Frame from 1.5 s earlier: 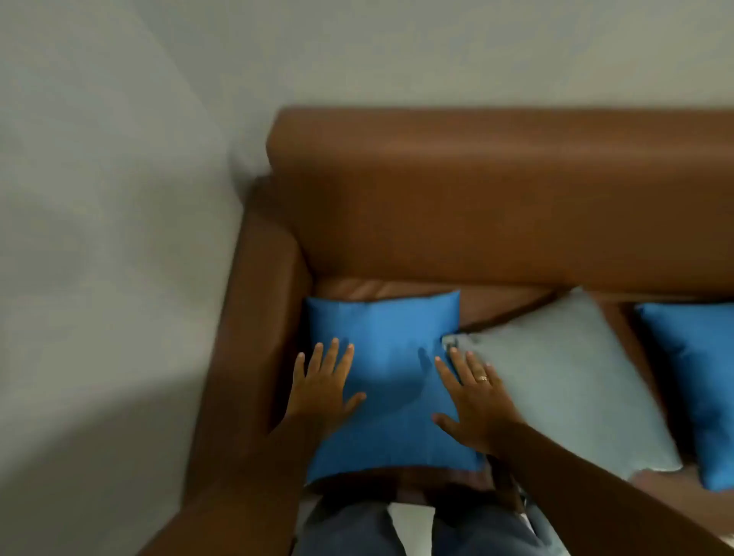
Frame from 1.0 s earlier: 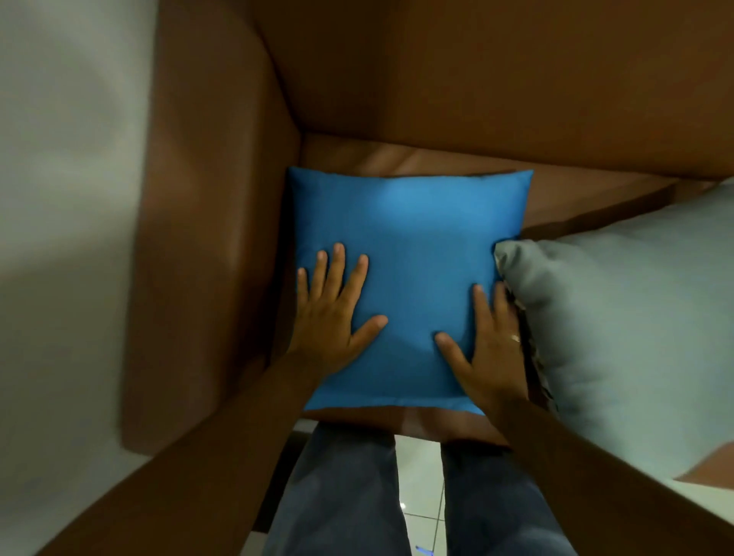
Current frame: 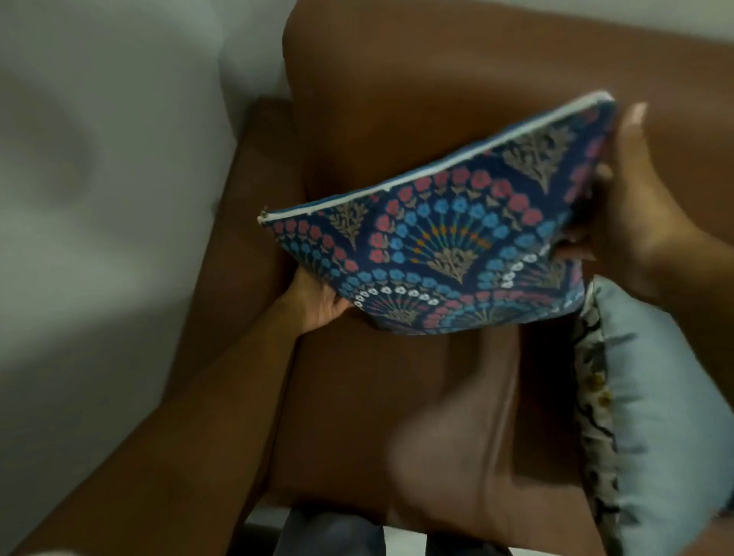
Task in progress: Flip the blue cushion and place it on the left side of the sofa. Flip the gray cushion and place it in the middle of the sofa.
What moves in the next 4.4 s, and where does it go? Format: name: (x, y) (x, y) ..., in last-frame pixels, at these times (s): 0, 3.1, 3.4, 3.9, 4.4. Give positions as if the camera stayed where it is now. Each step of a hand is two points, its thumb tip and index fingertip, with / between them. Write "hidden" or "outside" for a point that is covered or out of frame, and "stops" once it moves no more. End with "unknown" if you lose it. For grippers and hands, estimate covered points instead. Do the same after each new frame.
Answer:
blue cushion with fan-patterned side: (447, 241) (535, 320) stops
gray cushion with cream floral side: (654, 424) (723, 269) outside (708, 290) (673, 285)
left hand: (316, 244)/(346, 258) (546, 303)/(551, 299) (677, 291)/(652, 281) outside/(655, 246) outside
right hand: (627, 109)/(518, 161) outside outside outside/(715, 342) outside

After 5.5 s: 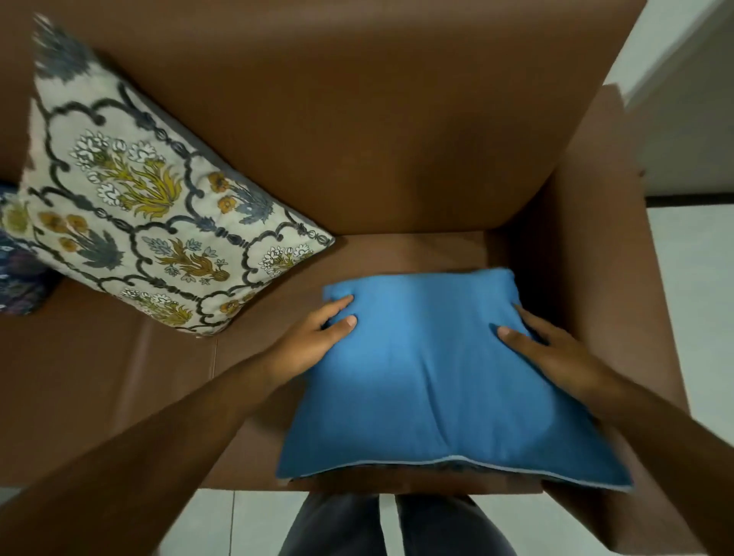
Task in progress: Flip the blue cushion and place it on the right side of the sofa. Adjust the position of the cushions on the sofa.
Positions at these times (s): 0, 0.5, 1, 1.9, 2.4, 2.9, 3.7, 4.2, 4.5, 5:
blue cushion with fan-patterned side: (21, 275) (21, 275) (21, 275) (21, 275) (21, 275) (21, 275) (21, 275) (21, 275) outside outside
gray cushion with cream floral side: (143, 212) (143, 212) (143, 212) (143, 212) (143, 212) (177, 210) (231, 202) (210, 244) stops
blue cushion with fan-patterned side: (436, 373) (452, 199) (457, 198) (492, 197) (491, 219) (491, 219) (491, 219) hidden hidden hidden
left hand: (348, 317)/(350, 297) (347, 247)/(372, 255) (326, 196)/(340, 196) (456, 194)/(417, 125) (330, 233)/(284, 163) (43, 153)/(72, 150) (27, 164)/(52, 137) outside outside outside
right hand: (498, 330)/(501, 304) (541, 160)/(525, 150) (517, 288)/(504, 291) (563, 288)/(509, 265) (499, 317)/(457, 321) (277, 255)/(264, 267) (290, 280)/(293, 278) (26, 273)/(43, 277) (8, 241)/outside outside/(2, 254)

